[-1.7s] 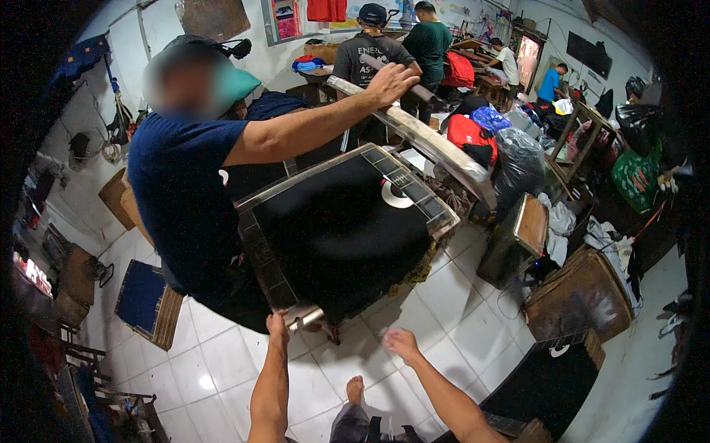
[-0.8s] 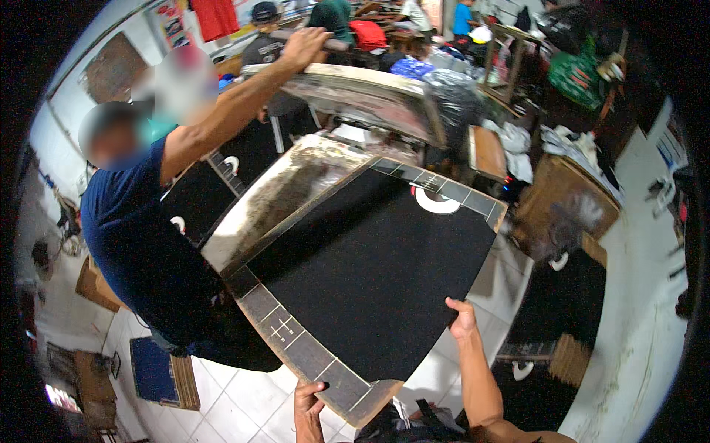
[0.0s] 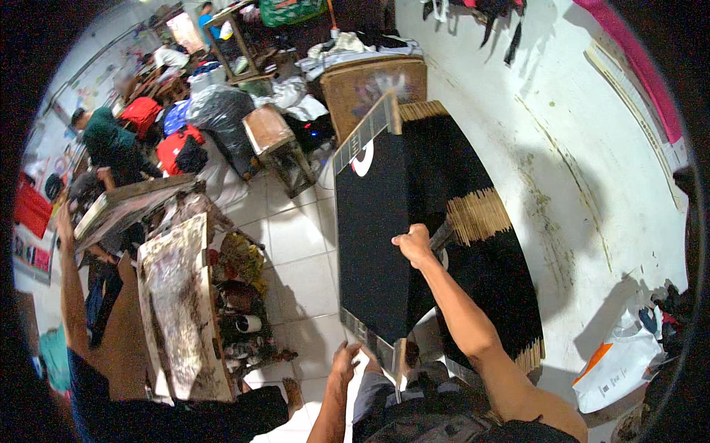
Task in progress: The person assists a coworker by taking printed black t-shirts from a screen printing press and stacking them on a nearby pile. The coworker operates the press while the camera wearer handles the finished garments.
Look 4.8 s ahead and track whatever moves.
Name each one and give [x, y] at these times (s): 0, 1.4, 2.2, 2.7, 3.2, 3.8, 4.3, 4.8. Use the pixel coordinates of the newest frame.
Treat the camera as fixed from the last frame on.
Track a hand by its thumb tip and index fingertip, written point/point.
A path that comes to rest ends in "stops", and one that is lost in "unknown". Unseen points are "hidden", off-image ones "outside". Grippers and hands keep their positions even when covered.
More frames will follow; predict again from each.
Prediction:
black t-shirt on board: [375, 238] [447, 298] [452, 296] [447, 296] [446, 296] [452, 289] [443, 286] [442, 284]
left hand: [358, 343]/[352, 339] [412, 344]/[405, 337] [395, 352]/[391, 343] [357, 350]/[352, 343] [325, 362]/[323, 358] [327, 346]/[321, 343] [342, 351]/[335, 349] [349, 352]/[340, 350]
right hand: [399, 241]/[404, 241] [458, 324]/[462, 319] [466, 314]/[472, 312] [445, 342]/[449, 340] [443, 321]/[450, 317] [456, 323]/[462, 318] [440, 330]/[446, 323] [440, 332]/[445, 325]

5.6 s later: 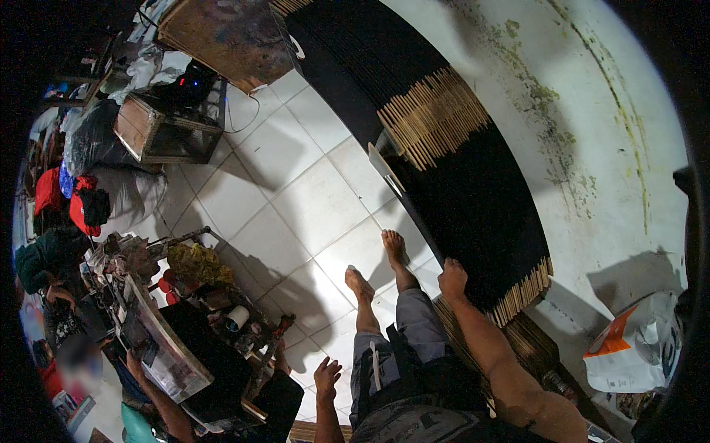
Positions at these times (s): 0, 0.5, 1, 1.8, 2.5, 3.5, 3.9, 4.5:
black t-shirt on board: [419, 221] [429, 218] [427, 183] stops
black t-shirt on board: [216, 365] [216, 365] [216, 365] [216, 365] [194, 365] [251, 213] [287, 102] [323, 92]
left hand: [333, 364]/[328, 358] [334, 358]/[328, 351] [365, 367]/[365, 362] [318, 356]/[313, 352] [279, 429]/[278, 426] [354, 370]/[327, 348] [344, 202]/[327, 205] [365, 90]/[341, 83]
right hand: [447, 271]/[449, 265] [447, 262]/[450, 246] [380, 251]/[380, 244] [381, 224]/[379, 221] [207, 361]/[210, 358] [296, 158]/[281, 147] [302, 67]/[311, 60] [336, 70]/[341, 69]

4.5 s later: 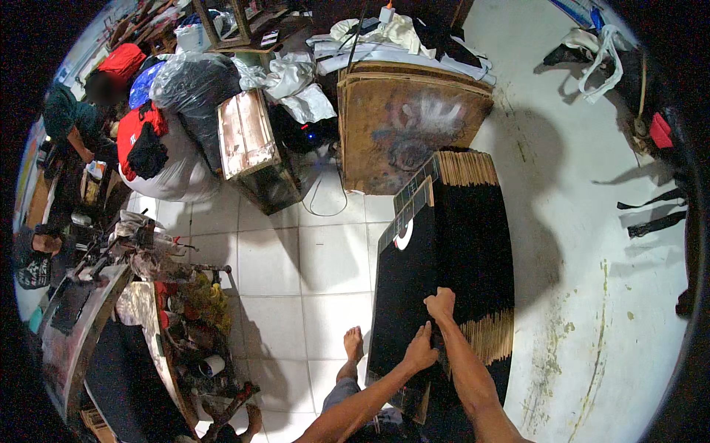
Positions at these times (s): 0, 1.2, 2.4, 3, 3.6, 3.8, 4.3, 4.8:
black t-shirt on board: [405, 288] [421, 249] stops
left hand: [436, 349]/[426, 322] [396, 351]/[385, 336] [322, 382]/[315, 372] [342, 428]/[341, 423] [344, 433]/[341, 431] [342, 442]/[342, 442] stops
right hand: [431, 300]/[435, 298] [435, 268]/[441, 265] [412, 367]/[417, 360] [419, 388]/[423, 385] [392, 402]/[394, 403] [389, 403]/[387, 400] [405, 397]/[406, 397] [408, 393]/[411, 393]

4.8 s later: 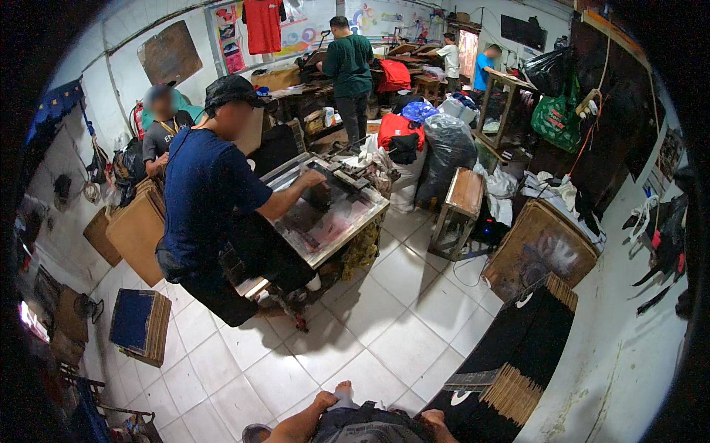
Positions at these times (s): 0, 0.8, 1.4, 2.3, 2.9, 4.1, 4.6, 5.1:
black t-shirt on board: [277, 253] [277, 253] [277, 253] [277, 253] [277, 253] [290, 226] [281, 211] [288, 218]
left hand: [338, 401]/[333, 401] [337, 400]/[333, 402] [336, 399]/[333, 401] [337, 400]/[332, 400] [327, 398]/[328, 396] [246, 303]/[240, 304] [229, 288]/[230, 289] [226, 285]/[223, 287]
right hand: [421, 413]/[422, 416] [422, 411]/[422, 412] [419, 410]/[420, 413] [419, 406]/[421, 407] [416, 410]/[418, 408] [383, 372]/[384, 374] [306, 274]/[308, 277] [318, 245]/[317, 241]

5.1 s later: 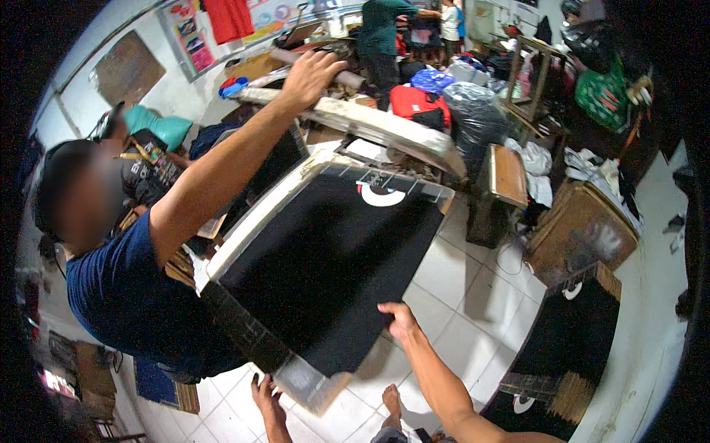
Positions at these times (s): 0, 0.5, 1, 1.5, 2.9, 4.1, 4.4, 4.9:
black t-shirt on board: [327, 271] [536, 389] [600, 370] [549, 410] [540, 431] [548, 427] stops
left hand: [267, 379]/[261, 374] [418, 440]/[406, 420] [609, 383]/[623, 350] [529, 410]/[531, 393] outside/[429, 437] [422, 416]/[422, 406] [397, 407]/[394, 403] [425, 415]/[423, 413]
right hand: [381, 306]/[375, 296] [538, 428]/[542, 404] [555, 435]/[559, 432] outside outside outside outside [507, 421]/[507, 425]

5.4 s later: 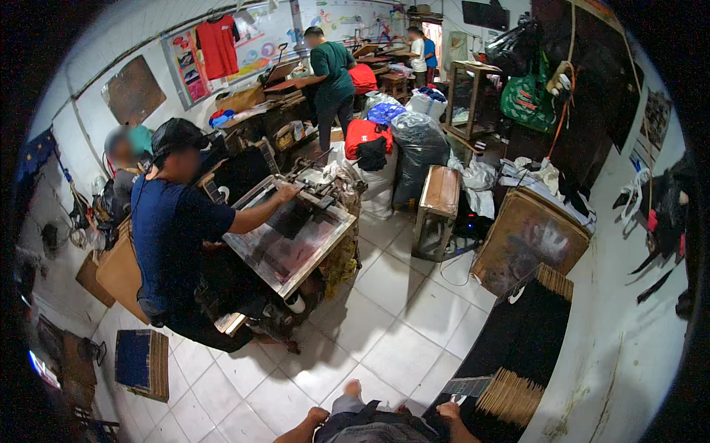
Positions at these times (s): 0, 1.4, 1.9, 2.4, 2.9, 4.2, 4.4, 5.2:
black t-shirt on board: [246, 282] [246, 282] [246, 282] [246, 282] [253, 249] [383, 308] [395, 307] [405, 298]
left hand: [331, 415]/[327, 419] [330, 402]/[328, 403] [329, 402]/[327, 404] [292, 372]/[293, 369] [220, 323]/[217, 324] [316, 374]/[326, 355] [321, 375]/[333, 355] [324, 358]/[339, 344]
right hand: [436, 409]/[439, 412] [430, 404]/[433, 405] [430, 402]/[431, 404] [429, 397]/[429, 400] [327, 333]/[328, 334] [481, 328]/[492, 319] [460, 347]/[472, 333] [465, 322]/[470, 317]

